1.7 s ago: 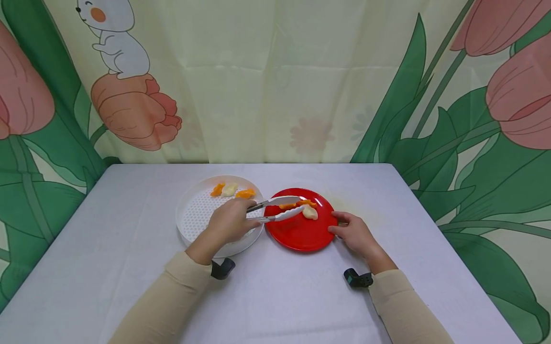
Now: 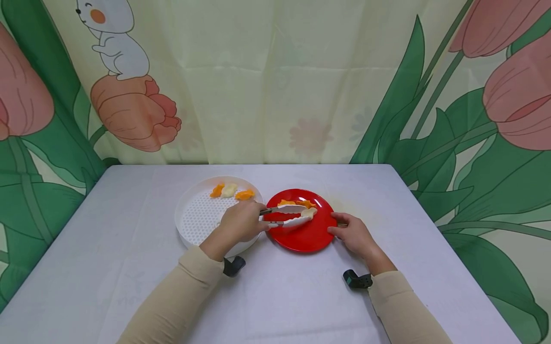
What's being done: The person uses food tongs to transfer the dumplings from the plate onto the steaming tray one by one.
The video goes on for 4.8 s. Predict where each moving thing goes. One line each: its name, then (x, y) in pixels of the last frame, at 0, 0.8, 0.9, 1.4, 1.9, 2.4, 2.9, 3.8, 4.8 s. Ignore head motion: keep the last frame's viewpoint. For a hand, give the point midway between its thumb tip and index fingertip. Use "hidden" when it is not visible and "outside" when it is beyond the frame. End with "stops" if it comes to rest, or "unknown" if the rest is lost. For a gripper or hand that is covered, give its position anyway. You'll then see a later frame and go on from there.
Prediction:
metal food tongs: (283, 217) (261, 211) (254, 210) (223, 207) (210, 209) (221, 213) (218, 210) (230, 204) (259, 213)
white dumpling: (309, 213) (293, 202) (286, 200) (256, 193) (244, 195) (251, 202) (247, 198) stops
left hand: (270, 223) (249, 218) (242, 216) (210, 213) (198, 216) (207, 219) (205, 216) (217, 211) (249, 222)

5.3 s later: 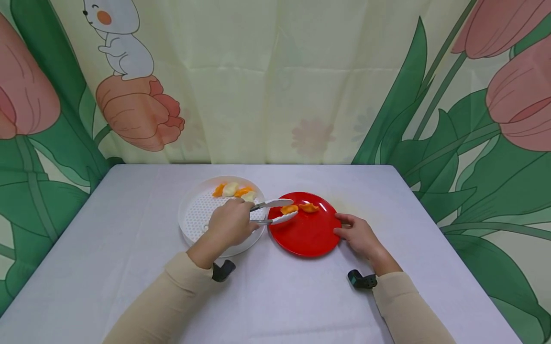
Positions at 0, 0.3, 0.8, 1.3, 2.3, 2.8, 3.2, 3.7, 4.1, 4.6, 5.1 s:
metal food tongs: (268, 213) (270, 212) (270, 212) (259, 204) (222, 204) (209, 206) (196, 207) (188, 208) (186, 208) (194, 205) (242, 205)
orange dumpling: (289, 209) (289, 209) (291, 209) (284, 199) (245, 194) (232, 195) (220, 196) (210, 197) stops
left hand: (257, 222) (259, 222) (260, 221) (249, 213) (209, 211) (195, 214) (182, 215) (173, 218) (171, 218) (183, 214) (232, 211)

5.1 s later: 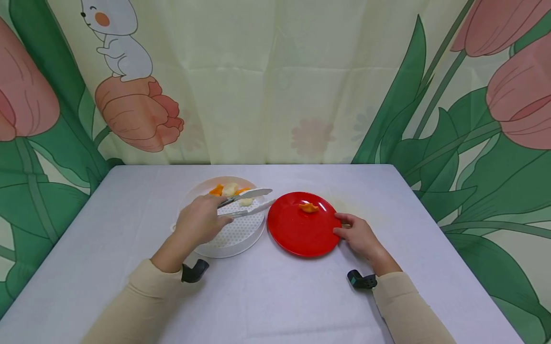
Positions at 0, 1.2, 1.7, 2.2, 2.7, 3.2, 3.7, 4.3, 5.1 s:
metal food tongs: (241, 205) (279, 208) (277, 206) (262, 201) (236, 202) (213, 204) (199, 207) (195, 210) (194, 208)
orange dumpling: (308, 207) (308, 207) (308, 203) (294, 195) (271, 193) (249, 192) (234, 196) (228, 199) (225, 200)
left hand: (231, 212) (270, 213) (268, 213) (252, 209) (224, 209) (199, 213) (184, 217) stops

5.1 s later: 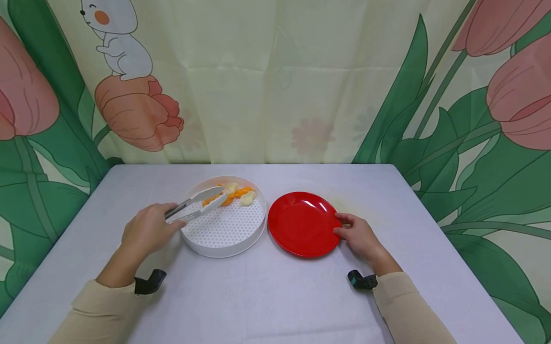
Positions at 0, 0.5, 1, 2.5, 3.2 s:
metal food tongs: (195, 207) (206, 208) (223, 212) (275, 240) (277, 249)
left hand: (182, 216) (195, 218) (213, 222) (266, 252) (270, 264)

